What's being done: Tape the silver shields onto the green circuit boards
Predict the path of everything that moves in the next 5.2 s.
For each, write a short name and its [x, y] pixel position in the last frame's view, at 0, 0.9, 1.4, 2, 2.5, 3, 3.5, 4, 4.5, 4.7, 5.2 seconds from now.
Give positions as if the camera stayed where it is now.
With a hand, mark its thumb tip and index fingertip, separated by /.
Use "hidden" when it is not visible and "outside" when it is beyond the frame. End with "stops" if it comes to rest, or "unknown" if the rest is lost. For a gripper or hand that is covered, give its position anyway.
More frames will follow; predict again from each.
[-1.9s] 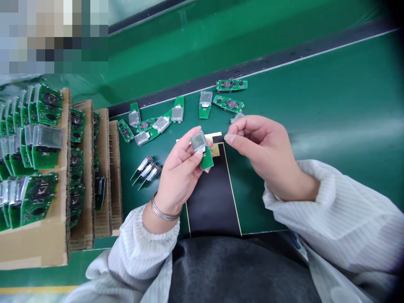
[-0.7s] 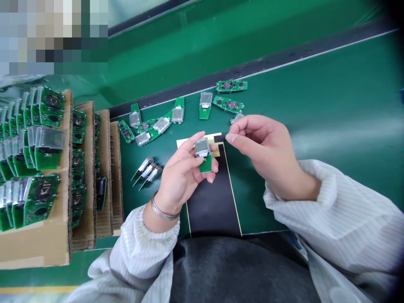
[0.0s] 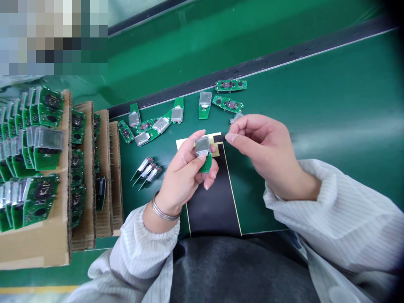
green circuit board with silver shield: [204, 154] [203, 157] [204, 155] [204, 154] [202, 157] [205, 151] [210, 153] [210, 152] [210, 155] stops
small black tape strip: [219, 138] [219, 138] [220, 138] [220, 137] [221, 137] [220, 138] [213, 134] [212, 146] [211, 148] [212, 148] [217, 141]
left hand: [211, 155]/[207, 131] [202, 143]/[210, 137] [209, 156]/[206, 132] [211, 156]/[205, 127] [204, 148]/[212, 134] [200, 152]/[207, 137] [208, 153]/[207, 133] [212, 150]/[204, 135] [216, 154]/[203, 141] [216, 155]/[206, 141] [212, 151]/[213, 139]
right hand: [227, 136]/[233, 141] [225, 138]/[232, 140] [225, 136]/[233, 140] [226, 137]/[232, 140] [227, 135]/[234, 140] [224, 135]/[232, 140] [218, 146]/[220, 138] [219, 146]/[217, 147] [223, 149]/[214, 151] [225, 149]/[214, 152] [221, 148]/[224, 144]

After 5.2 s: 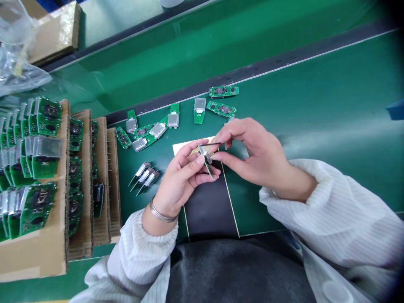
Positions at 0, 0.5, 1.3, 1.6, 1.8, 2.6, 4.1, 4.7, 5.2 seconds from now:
green circuit board with silver shield: [206, 160] [208, 165] [208, 168] [208, 168] [209, 175] [204, 156] [203, 155] [203, 155] [196, 149]
small black tape strip: [210, 145] [203, 154] [205, 159] [203, 161] [208, 158] [210, 138] [207, 134] [223, 117] [201, 155]
left hand: [206, 155]/[207, 143] [213, 162]/[214, 150] [210, 163]/[215, 154] [210, 163]/[215, 153] [209, 168]/[217, 157] [203, 153]/[201, 136] [202, 153]/[200, 136] [201, 154]/[204, 136] [195, 157]/[188, 130]
right hand: [215, 151]/[217, 148] [216, 153]/[210, 159] [215, 157]/[214, 161] [213, 157]/[211, 163] [218, 158]/[216, 161] [209, 154]/[219, 140] [209, 152]/[217, 136] [217, 141]/[231, 123] [207, 155]/[213, 155]

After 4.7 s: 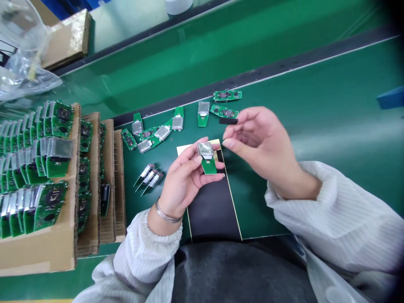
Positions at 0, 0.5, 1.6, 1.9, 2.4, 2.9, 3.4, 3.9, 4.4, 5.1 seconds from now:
green circuit board with silver shield: [207, 157] [201, 152] [208, 161] [209, 162] [208, 162] [208, 161] [203, 155] stops
small black tape strip: [228, 121] [206, 158] [206, 151] [208, 148] [208, 144] [210, 142] [211, 154] [204, 158] stops
left hand: [205, 157]/[209, 140] [200, 160]/[193, 133] [203, 164]/[205, 143] [208, 165]/[207, 143] [207, 156]/[207, 145] [211, 158]/[208, 143] [197, 160]/[198, 136] [204, 160]/[198, 135] stops
right hand: [221, 144]/[236, 128] [211, 157]/[217, 158] [214, 155]/[214, 155] [217, 157]/[215, 150] [213, 157]/[216, 147] [209, 157]/[219, 144] [214, 155]/[222, 152] [210, 159]/[212, 161] stops

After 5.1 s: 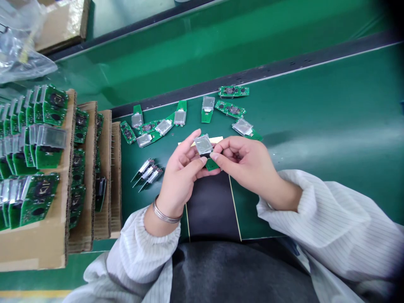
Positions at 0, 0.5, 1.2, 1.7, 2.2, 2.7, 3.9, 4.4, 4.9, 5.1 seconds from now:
right hand: [213, 155]/[214, 157] [213, 154]/[215, 157] [213, 154]/[215, 157] [213, 154]/[214, 153] [209, 156]/[214, 148] [208, 159]/[211, 155] [207, 163]/[214, 163] [206, 162]/[214, 161] [211, 162]/[213, 159] [211, 161]/[214, 158]

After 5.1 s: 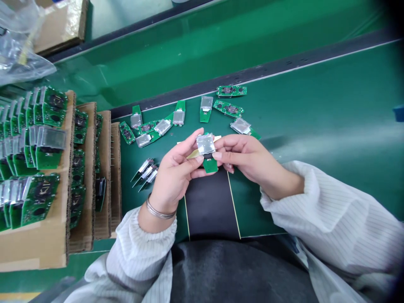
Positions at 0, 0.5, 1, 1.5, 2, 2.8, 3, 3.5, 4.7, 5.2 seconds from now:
right hand: [209, 160]/[212, 157] [208, 159]/[211, 156] [209, 153]/[212, 153] [207, 150]/[206, 152] [209, 152]/[207, 151] [208, 152]/[207, 151] [208, 155]/[206, 151] [205, 159]/[204, 152] [208, 158]/[209, 154] [208, 157]/[207, 153]

